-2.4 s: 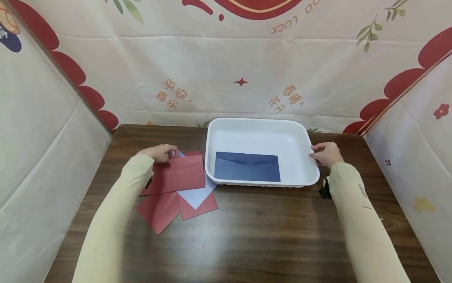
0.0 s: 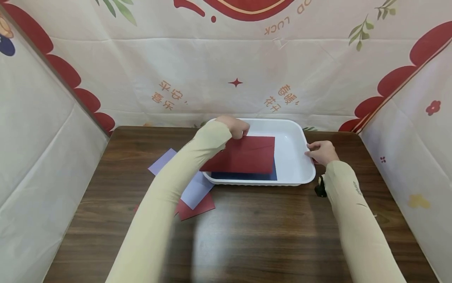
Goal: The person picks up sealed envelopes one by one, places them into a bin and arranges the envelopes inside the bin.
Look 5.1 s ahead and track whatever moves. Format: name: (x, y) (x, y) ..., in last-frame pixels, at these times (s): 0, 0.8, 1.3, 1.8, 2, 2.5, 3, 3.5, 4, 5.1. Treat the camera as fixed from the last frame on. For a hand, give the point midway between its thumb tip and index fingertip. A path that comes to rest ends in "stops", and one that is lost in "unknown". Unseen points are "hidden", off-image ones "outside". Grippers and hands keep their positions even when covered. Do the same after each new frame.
red envelope: (240, 154) (247, 159) (246, 163) (246, 165) stops
lavender envelope: (165, 164) (165, 164) (165, 164) (165, 164) (165, 164) (165, 164) (165, 164) (165, 164) (165, 164) (183, 185)
left hand: (249, 136) (256, 142) (256, 147) (257, 150) (256, 150) (255, 150) (256, 152) (254, 155) (254, 154) (197, 172)

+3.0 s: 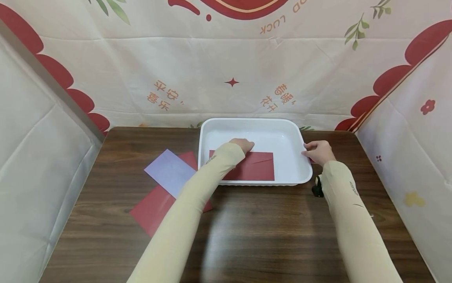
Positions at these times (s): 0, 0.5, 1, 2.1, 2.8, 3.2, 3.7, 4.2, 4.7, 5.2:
lavender envelope: (176, 176) (176, 176) (176, 176) (178, 186) (167, 185) (166, 184) (166, 181) stops
left hand: (253, 152) (251, 155) (251, 154) (193, 173) (186, 178) (187, 180) (182, 165) stops

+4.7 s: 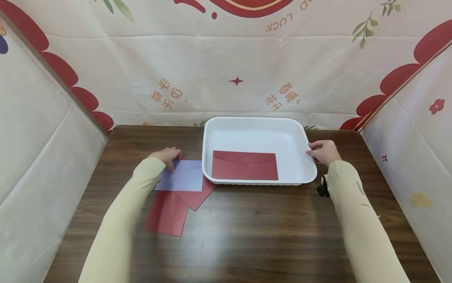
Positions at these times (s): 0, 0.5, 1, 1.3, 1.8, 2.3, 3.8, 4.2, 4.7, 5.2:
lavender envelope: (173, 175) (173, 176) (173, 173) (171, 171) (165, 160) (181, 159) (244, 161) (247, 155) (248, 164) (248, 165)
left hand: (185, 166) (184, 165) (180, 159) (175, 155) (169, 144) (187, 140) (254, 140) (259, 137) (261, 148) (259, 151)

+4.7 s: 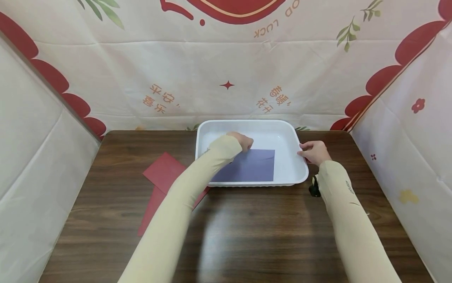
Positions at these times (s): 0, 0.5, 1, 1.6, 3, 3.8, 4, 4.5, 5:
red envelope: (169, 175) (169, 175) (169, 175) (169, 175) (169, 175) (167, 184) (164, 183) (161, 179) (162, 177)
left hand: (253, 150) (252, 153) (252, 152) (250, 154) (203, 154) (182, 182) (179, 181) (180, 180) (178, 168)

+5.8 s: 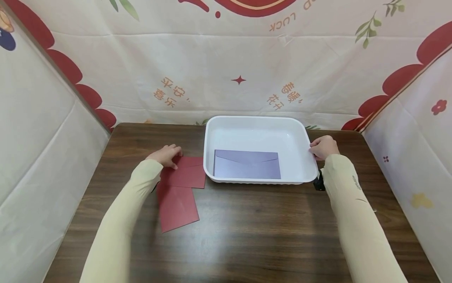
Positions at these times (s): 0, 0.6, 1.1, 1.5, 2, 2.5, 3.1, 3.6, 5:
red envelope: (176, 171) (176, 171) (171, 169) (162, 162) (179, 151) (206, 153) (234, 151) (245, 149) (245, 163)
left hand: (186, 163) (186, 161) (178, 153) (168, 144) (184, 133) (213, 136) (240, 133) (249, 131) (253, 148)

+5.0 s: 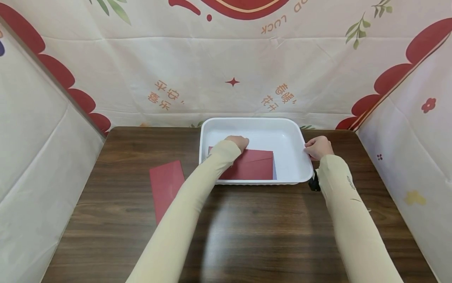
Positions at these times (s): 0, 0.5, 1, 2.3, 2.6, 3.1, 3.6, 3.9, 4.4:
red envelope: (169, 192) (169, 192) (169, 192) (167, 196) (170, 188) (167, 183) (165, 175) stops

